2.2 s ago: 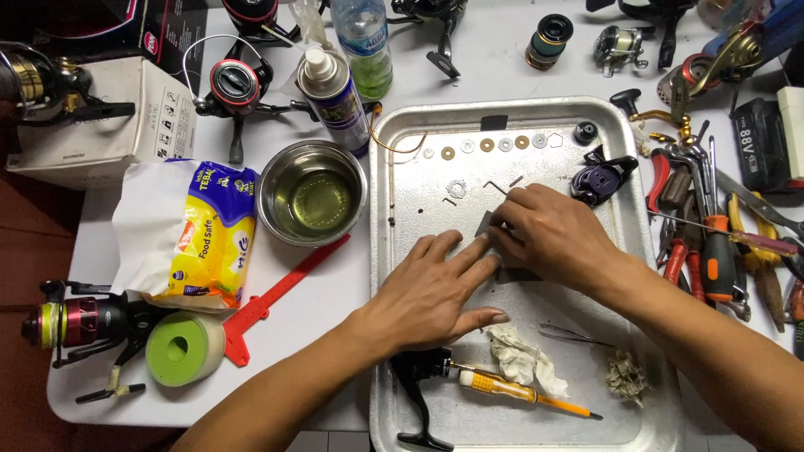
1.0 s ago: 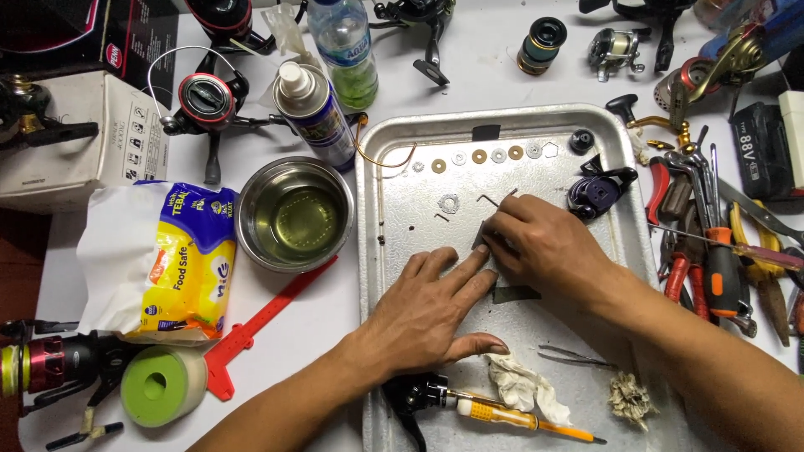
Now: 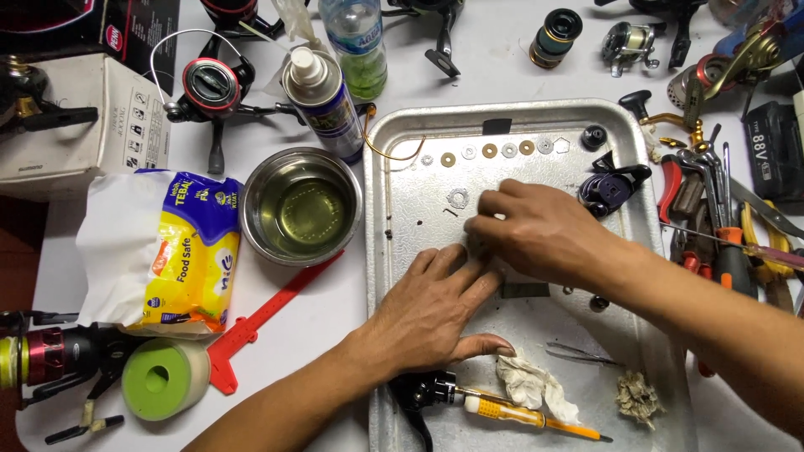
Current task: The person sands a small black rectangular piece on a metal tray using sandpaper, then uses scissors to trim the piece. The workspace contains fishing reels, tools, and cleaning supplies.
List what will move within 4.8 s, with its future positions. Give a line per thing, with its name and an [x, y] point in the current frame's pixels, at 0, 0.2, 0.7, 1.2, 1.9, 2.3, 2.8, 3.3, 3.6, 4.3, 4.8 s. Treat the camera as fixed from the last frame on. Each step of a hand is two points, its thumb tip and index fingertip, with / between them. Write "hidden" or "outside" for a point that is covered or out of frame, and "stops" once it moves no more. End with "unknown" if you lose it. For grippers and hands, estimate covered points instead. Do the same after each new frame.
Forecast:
small dark grey sandpaper strip: [475, 246] [479, 245] [491, 244] [499, 245] [499, 243] [497, 242] [495, 242] stops
left hand: [510, 349]/[495, 278] [509, 350]/[490, 286] [508, 349]/[500, 275] [509, 297]/[495, 261] [494, 253]/[495, 248] [492, 255]/[495, 260] [502, 302]/[495, 268] [507, 355]/[496, 272] [508, 360]/[496, 273] [513, 365]/[500, 273] [516, 369]/[500, 275]
right hand: [489, 241]/[478, 228] [477, 245]/[483, 241] [494, 227]/[483, 217] [496, 231]/[497, 225] [502, 252]/[497, 239] [503, 260]/[499, 255] [503, 235]/[506, 230] [495, 240]/[506, 237] stops

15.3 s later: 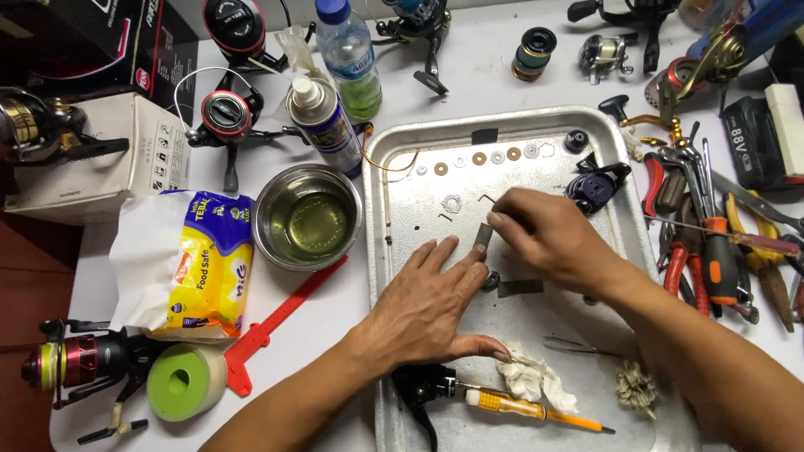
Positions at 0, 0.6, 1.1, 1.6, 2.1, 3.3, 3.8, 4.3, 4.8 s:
right hand: [493, 215]/[494, 218] [565, 221]/[558, 243] [499, 223]/[505, 237] [482, 243]/[486, 234] [483, 246]/[482, 239] [485, 229]/[485, 238] [487, 235]/[487, 237] [483, 224]/[485, 230] [482, 232]/[486, 239]

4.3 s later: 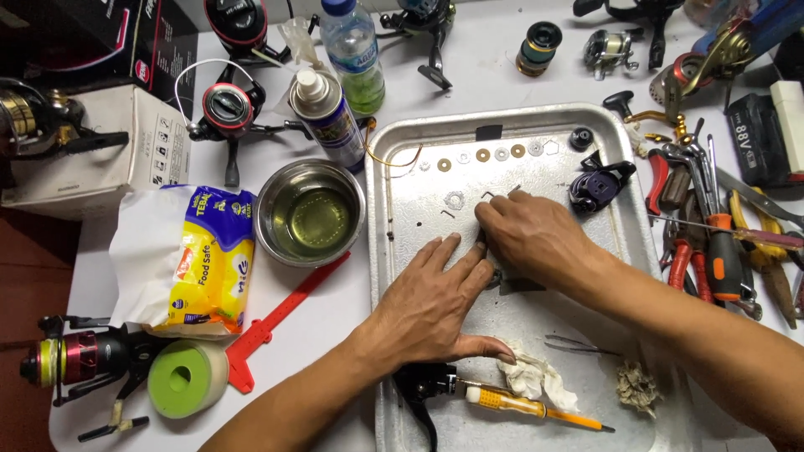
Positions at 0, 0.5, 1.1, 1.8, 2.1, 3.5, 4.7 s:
right hand: [488, 219]/[489, 226] [486, 227]/[490, 234] [487, 233]/[493, 233] [487, 227]/[495, 229] [490, 225]/[498, 226] [489, 225]/[497, 233] [532, 225]/[525, 255]

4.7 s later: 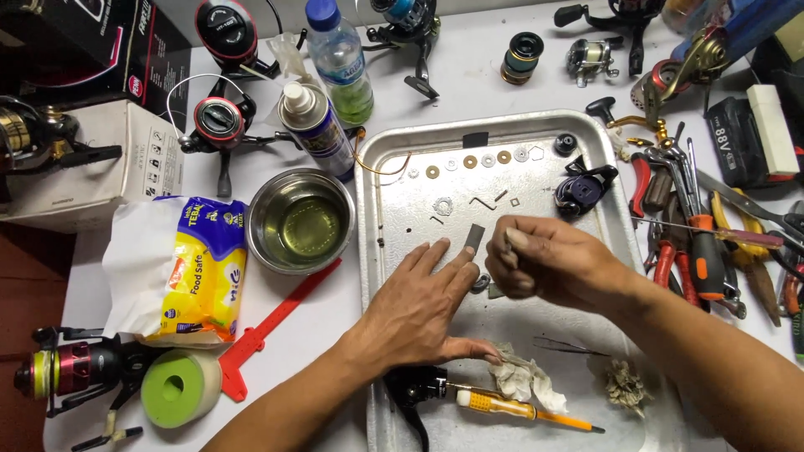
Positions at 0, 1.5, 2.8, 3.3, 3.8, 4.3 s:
tiny metal reel part: [507, 245] hidden [485, 277] [473, 285] [472, 290] [471, 294]
left hand: [501, 363]/[472, 273] [483, 342]/[471, 252] [472, 303]/[462, 271] [471, 292]/[464, 287] [474, 294]/[464, 292] [483, 307]/[469, 291]
right hand: [512, 231]/[507, 260] [516, 262]/[533, 259] [487, 276]/[484, 268] [476, 276]/[473, 286] [474, 283]/[469, 293] [474, 283]/[469, 299]

